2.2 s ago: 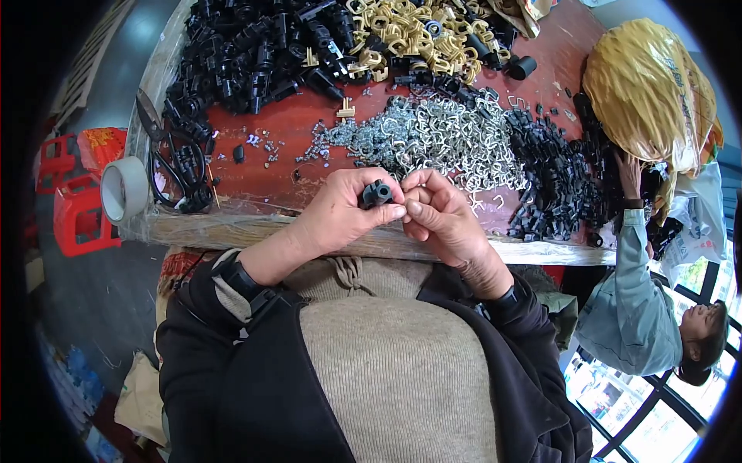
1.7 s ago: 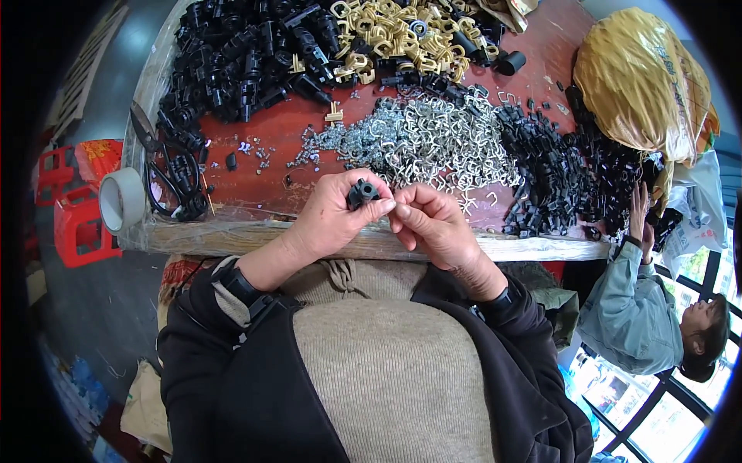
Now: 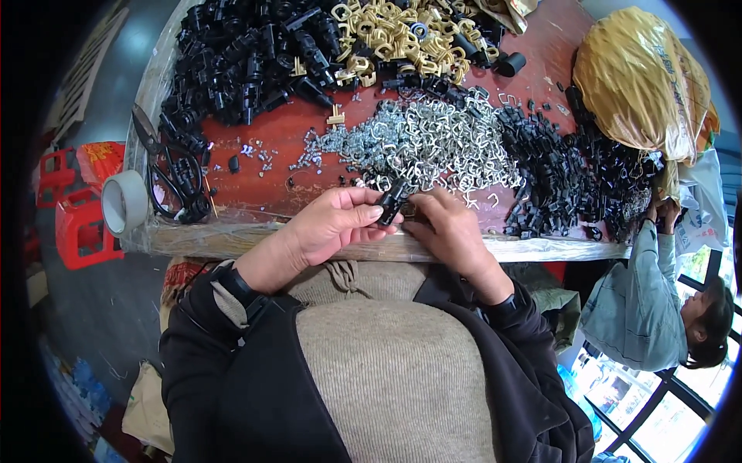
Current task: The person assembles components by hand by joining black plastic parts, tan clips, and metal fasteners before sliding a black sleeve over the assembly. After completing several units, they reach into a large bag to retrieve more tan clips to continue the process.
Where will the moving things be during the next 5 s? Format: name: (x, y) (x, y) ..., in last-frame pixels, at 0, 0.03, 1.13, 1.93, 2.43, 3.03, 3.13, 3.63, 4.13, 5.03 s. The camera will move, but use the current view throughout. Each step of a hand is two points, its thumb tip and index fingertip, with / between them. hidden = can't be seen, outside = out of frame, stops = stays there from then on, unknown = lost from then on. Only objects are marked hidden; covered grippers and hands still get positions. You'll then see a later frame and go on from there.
black plastic cylindrical core: (392, 203) (391, 201) (396, 172) (393, 174) (401, 187) (393, 190) (383, 187) (301, 113) (358, 149) (375, 175)
tan plastic clip: (336, 117) (336, 117) (336, 117) (336, 117) (336, 117) (336, 117) (336, 117) (330, 115) (371, 148) (371, 185)
small silver metal hook: hidden hidden (411, 166) (423, 180) (398, 200) hidden hidden hidden hidden hidden
left hand: (380, 207)/(394, 202) (379, 206)/(393, 201) (376, 187)/(391, 170) (374, 190)/(389, 174) (381, 197)/(397, 190) (379, 200)/(391, 196) (369, 196)/(381, 191) (297, 126)/(304, 118) (345, 158)/(355, 148) (367, 182)/(376, 184)
right hand: (415, 217)/(416, 203) (415, 216)/(416, 202) (415, 169)/(417, 180) (423, 184)/(423, 191) (409, 203)/(416, 198) (399, 210)/(410, 202) (396, 198)/(406, 189) (343, 121)/(341, 104) (381, 152)/(378, 150) (443, 162)/(446, 160)

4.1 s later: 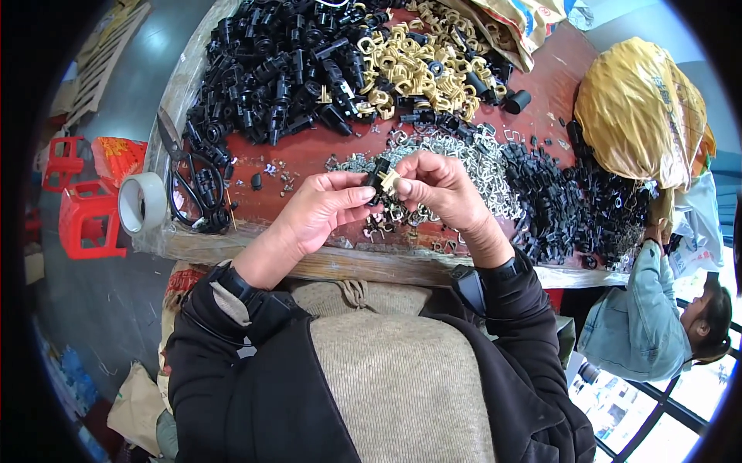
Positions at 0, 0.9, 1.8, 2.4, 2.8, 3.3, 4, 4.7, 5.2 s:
black plastic cylindrical core: (376, 181) (389, 205) (401, 202) (415, 212) (408, 206) (407, 206) (404, 213) (401, 218) (399, 231)
tan plastic clip: (390, 182) (387, 215) (402, 215) (403, 211) (404, 209) (396, 209) (393, 216) (400, 218) hidden
black sleeve with strap: (477, 83) (477, 83) (477, 83) (477, 83) (477, 83) (467, 89) (574, 161) (441, 220) (432, 234)
small black plastic button: hidden hidden (459, 189) (413, 220) (404, 209) hidden hidden hidden hidden
left hand: (364, 188)/(372, 179) (382, 212)/(389, 213) (393, 210)/(401, 207) (402, 215)/(413, 219) (401, 210)/(411, 219) (397, 211)/(404, 209) (389, 216)/(399, 205) (400, 217)/(406, 210) (399, 227)/(405, 221)
right hand: (397, 186)/(395, 183) (450, 196)/(453, 194) (466, 183)/(460, 191) (405, 228)/(417, 210) (446, 172)/(454, 162) (459, 94)/(470, 88) (582, 160)/(565, 136) (435, 239)/(441, 205) (416, 252)/(430, 215)

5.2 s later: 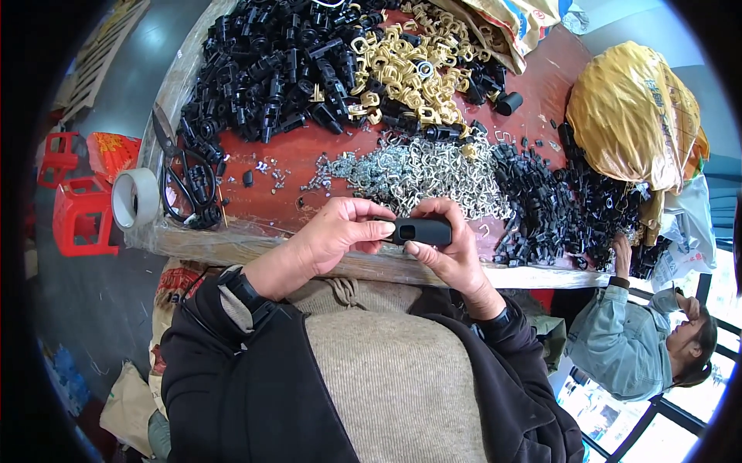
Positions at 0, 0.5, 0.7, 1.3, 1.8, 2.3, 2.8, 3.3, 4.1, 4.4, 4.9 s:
black sleeve with strap: (422, 233) (418, 230) (414, 229) (409, 248) (418, 242) (391, 242) (394, 246) (423, 256) (521, 320) hidden hidden
left hand: (389, 225)/(395, 219) (390, 220)/(398, 215) (387, 215)/(395, 210) (397, 227)/(399, 203) (367, 177)/(382, 172) (410, 202)/(429, 148) (393, 195)/(417, 147) (375, 187)/(404, 174) (347, 150)/(351, 124) (330, 128)/(341, 101) (324, 134)/(327, 112)
right hand: (406, 250)/(420, 213) (403, 243)/(419, 210) (401, 249)/(415, 204) (394, 283)/(383, 208) (409, 254)/(401, 210) (381, 257)/(372, 220) (381, 260)/(375, 228) (450, 231)/(395, 211) (535, 310)/(514, 303) (520, 341)/(524, 343) (528, 295)/(532, 299)

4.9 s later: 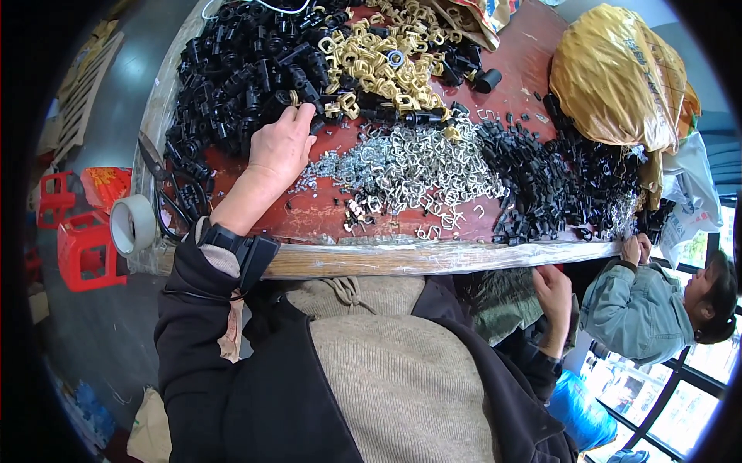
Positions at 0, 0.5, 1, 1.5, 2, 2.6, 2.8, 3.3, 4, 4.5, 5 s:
black plastic cylindrical core: (314, 120) (286, 167) (296, 189) (304, 194) (308, 200) (333, 201) (341, 201) (342, 209) (334, 197) (352, 193) (366, 195)
left hand: (307, 136)/(307, 114) (297, 166)/(305, 156) (324, 201)/(323, 196) (332, 205)/(327, 203) (333, 208)/(329, 204) (360, 214)/(357, 207) (365, 215)/(363, 207) (363, 216)/(360, 206) (363, 200)/(360, 201) (352, 195)/(373, 184) (354, 203)/(368, 195)
right hand: (534, 274)/(539, 278) (391, 209)/(391, 204) (386, 205)/(389, 204) (380, 207)/(381, 205) (376, 213)/(374, 210) (370, 205)/(371, 197) (371, 199)/(371, 193) (375, 197)/(373, 187) (372, 202)/(372, 205) (378, 205)/(381, 208) (378, 214)/(382, 210)

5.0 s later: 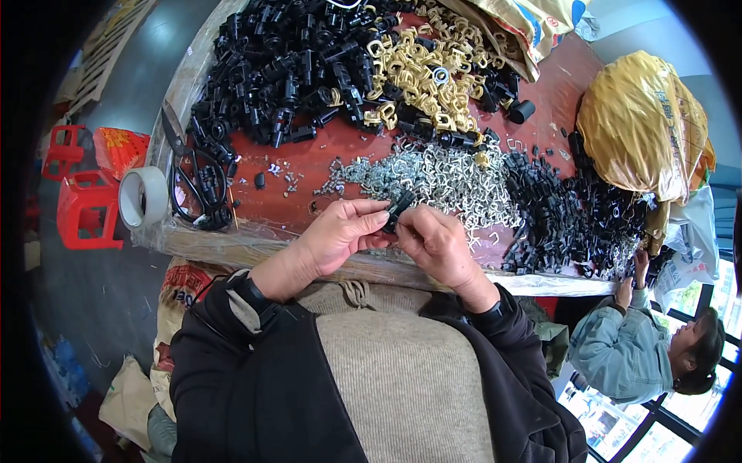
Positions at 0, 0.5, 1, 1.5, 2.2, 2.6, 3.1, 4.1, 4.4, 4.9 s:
black plastic cylindrical core: (398, 211) (402, 221) (397, 221) (399, 226) (400, 233) (398, 229) (400, 231) (395, 219) (401, 215) (401, 207)
small silver metal hook: hidden hidden hidden hidden hidden hidden hidden (454, 219) (433, 223) (408, 229)
left hand: (379, 213)/(393, 207) (388, 226)/(398, 223) (383, 221)/(395, 219) (381, 223)/(394, 224) (385, 227)/(397, 229) (383, 222)/(396, 226) (384, 226)/(394, 229) (382, 220)/(393, 219) (385, 219)/(399, 213) (380, 215)/(396, 205)
right hand: (402, 228)/(407, 226) (404, 241)/(406, 237) (413, 243)/(412, 234) (407, 258)/(396, 238) (409, 265)/(392, 237) (406, 275)/(395, 235) (409, 269)/(395, 241) (457, 219)/(457, 223) (441, 218)/(435, 224) (415, 233)/(410, 238)

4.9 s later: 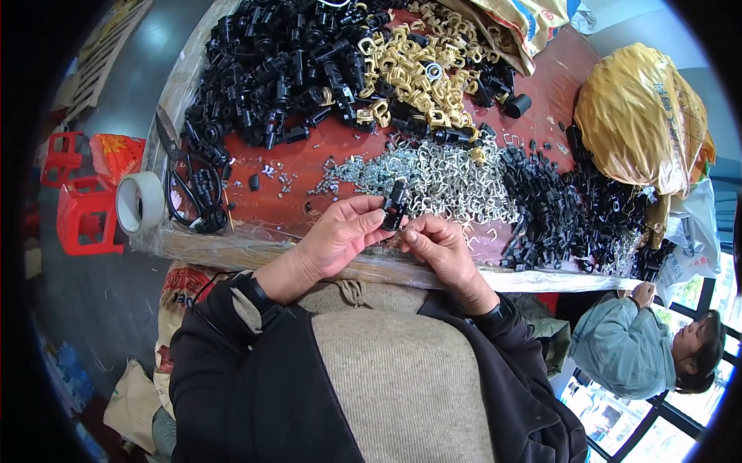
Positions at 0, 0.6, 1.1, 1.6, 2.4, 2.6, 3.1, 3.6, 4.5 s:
tan plastic clip: (478, 154) (478, 154) (478, 154) (478, 154) (478, 154) (478, 154) (480, 151) (436, 198) (392, 220)
left hand: (373, 214)/(389, 204) (376, 217)/(391, 209) (380, 223)/(391, 218) (382, 223)/(393, 222) (384, 224)/(394, 220) (385, 227)/(398, 225) (379, 219)/(393, 216) (376, 216)/(390, 211) (379, 217)/(387, 211)
right hand: (409, 232)/(404, 237) (413, 230)/(412, 234) (405, 231)/(410, 224) (404, 236)/(405, 231) (399, 232)/(409, 221) (400, 233)/(412, 218) (476, 159)/(482, 148) (442, 196)/(439, 189) (398, 213)/(405, 213)

